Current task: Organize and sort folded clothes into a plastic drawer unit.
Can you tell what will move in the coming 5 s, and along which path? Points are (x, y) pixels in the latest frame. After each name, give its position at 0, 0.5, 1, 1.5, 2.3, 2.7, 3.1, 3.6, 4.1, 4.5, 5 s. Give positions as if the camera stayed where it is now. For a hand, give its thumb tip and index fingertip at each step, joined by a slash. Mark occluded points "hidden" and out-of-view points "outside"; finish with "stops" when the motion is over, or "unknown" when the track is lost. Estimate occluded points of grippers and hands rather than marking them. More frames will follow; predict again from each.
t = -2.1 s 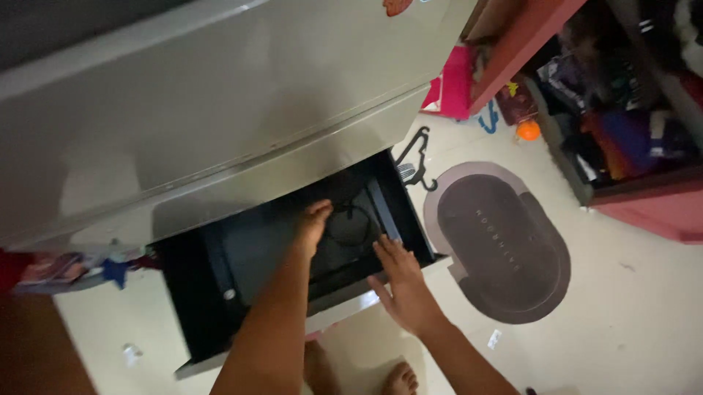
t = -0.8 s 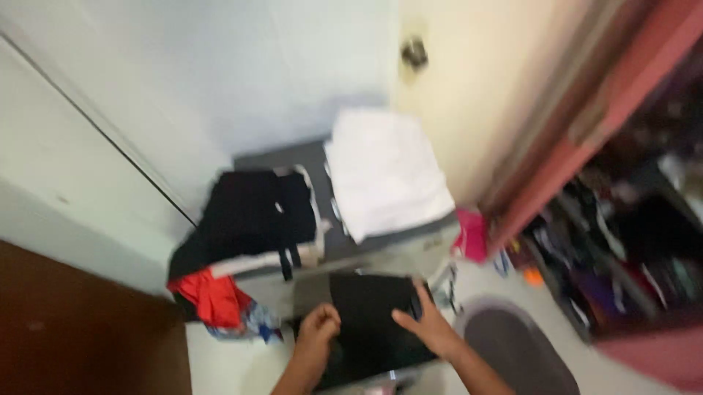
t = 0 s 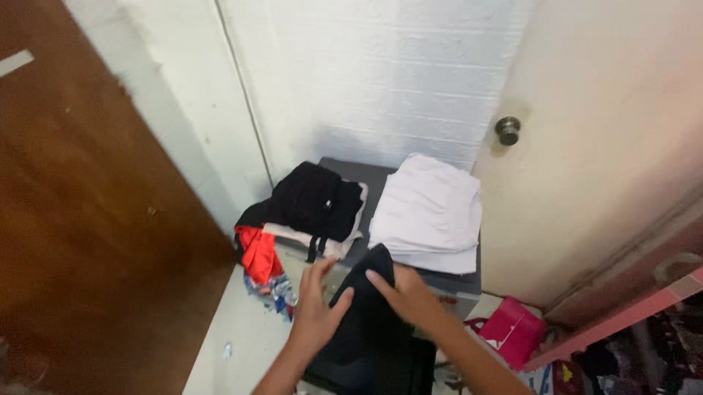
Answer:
dark navy garment: (366, 307) (376, 299) (376, 290) (348, 280) (253, 292) (209, 275) (210, 236) (224, 182) (283, 213) (294, 210) (267, 212)
left hand: (349, 293)/(333, 259) (361, 286)/(357, 269) (350, 270)/(349, 259) (321, 245)/(325, 236) (230, 262)/(237, 246) (202, 228)/(208, 222) (197, 217)/(207, 212) (216, 158)/(217, 163) (272, 211)/(271, 202) (279, 210)/(275, 200) (285, 164)/(288, 173)
right hand: (372, 279)/(377, 279) (383, 264)/(381, 254) (398, 246)/(401, 238) (357, 297)/(360, 258) (285, 255)/(283, 240) (233, 244)/(249, 242) (211, 203)/(215, 204) (281, 176)/(300, 161) (294, 194)/(324, 188) (298, 194)/(327, 188) (329, 195)/(345, 199)

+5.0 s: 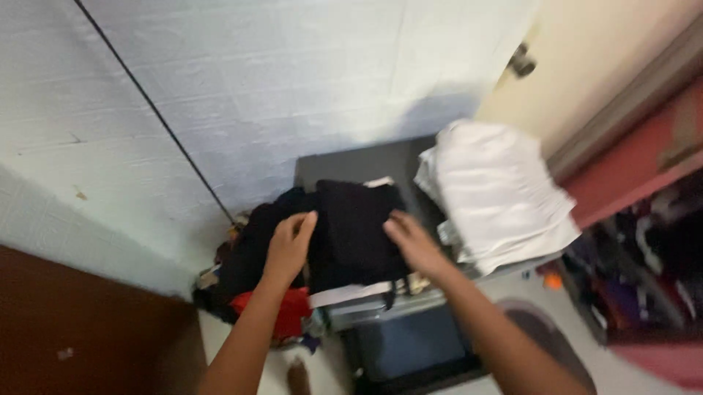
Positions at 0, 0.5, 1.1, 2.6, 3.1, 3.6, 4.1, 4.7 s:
folded black garment: (358, 228) (369, 242) (404, 319) (534, 359) (485, 341) (474, 331) (504, 362) hidden
left hand: (314, 215)/(311, 220) (352, 244)/(338, 247) (373, 314)/(364, 289) (537, 367)/(515, 355) (481, 341)/(466, 337) (472, 339)/(459, 334) (470, 374)/(464, 367) (543, 376)/(525, 367)
right hand: (390, 226)/(394, 215) (385, 235)/(384, 223) (427, 305)/(404, 291) (542, 349)/(530, 327) (493, 336)/(488, 324) (488, 334)/(486, 320) (527, 352)/(514, 342) (604, 335)/(575, 321)

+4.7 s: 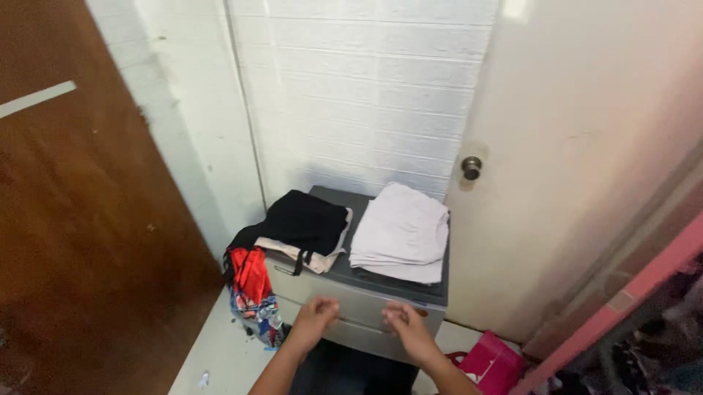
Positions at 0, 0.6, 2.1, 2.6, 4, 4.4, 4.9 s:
folded white elastic-waist shorts: (402, 230) (402, 230) (379, 289) (347, 348) (304, 373) (313, 380) (313, 380)
left hand: (335, 305)/(334, 304) (336, 257)/(338, 256) (330, 255)/(341, 244) (316, 318)/(325, 303) (271, 368)/(273, 361) (268, 379)/(272, 380) (297, 315)/(301, 316)
right hand: (390, 311)/(385, 304) (375, 271)/(374, 270) (404, 302)/(375, 304) (387, 352)/(368, 358) (337, 385)/(339, 383) outside (348, 335)/(348, 333)

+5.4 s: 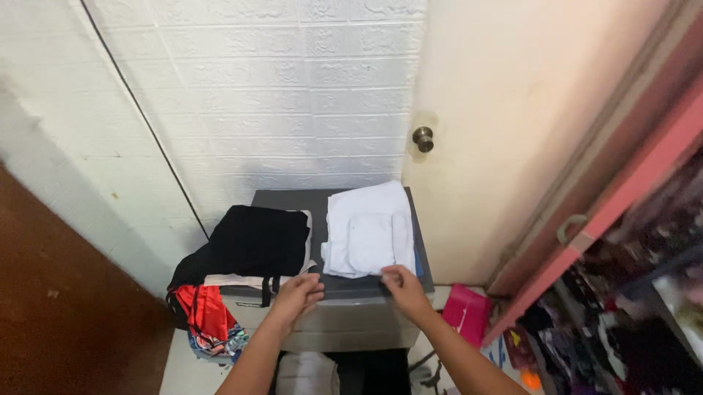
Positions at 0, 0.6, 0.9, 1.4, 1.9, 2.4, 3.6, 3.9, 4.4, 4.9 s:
folded white pocketed pants: (369, 230) (368, 224) (367, 226) (367, 220) (378, 263) (363, 308) outside outside outside outside
left hand: (313, 278)/(318, 276) (341, 275)/(342, 278) (346, 258)/(359, 267) (354, 239)/(354, 236) (315, 264)/(348, 246) (357, 309)/(346, 296) outside outside/(271, 394) outside outside
right hand: (382, 279)/(380, 272) (400, 252)/(404, 259) (395, 250)/(396, 257) (405, 221)/(392, 224) (439, 252)/(426, 261) (415, 294)/(412, 296) outside outside outside outside

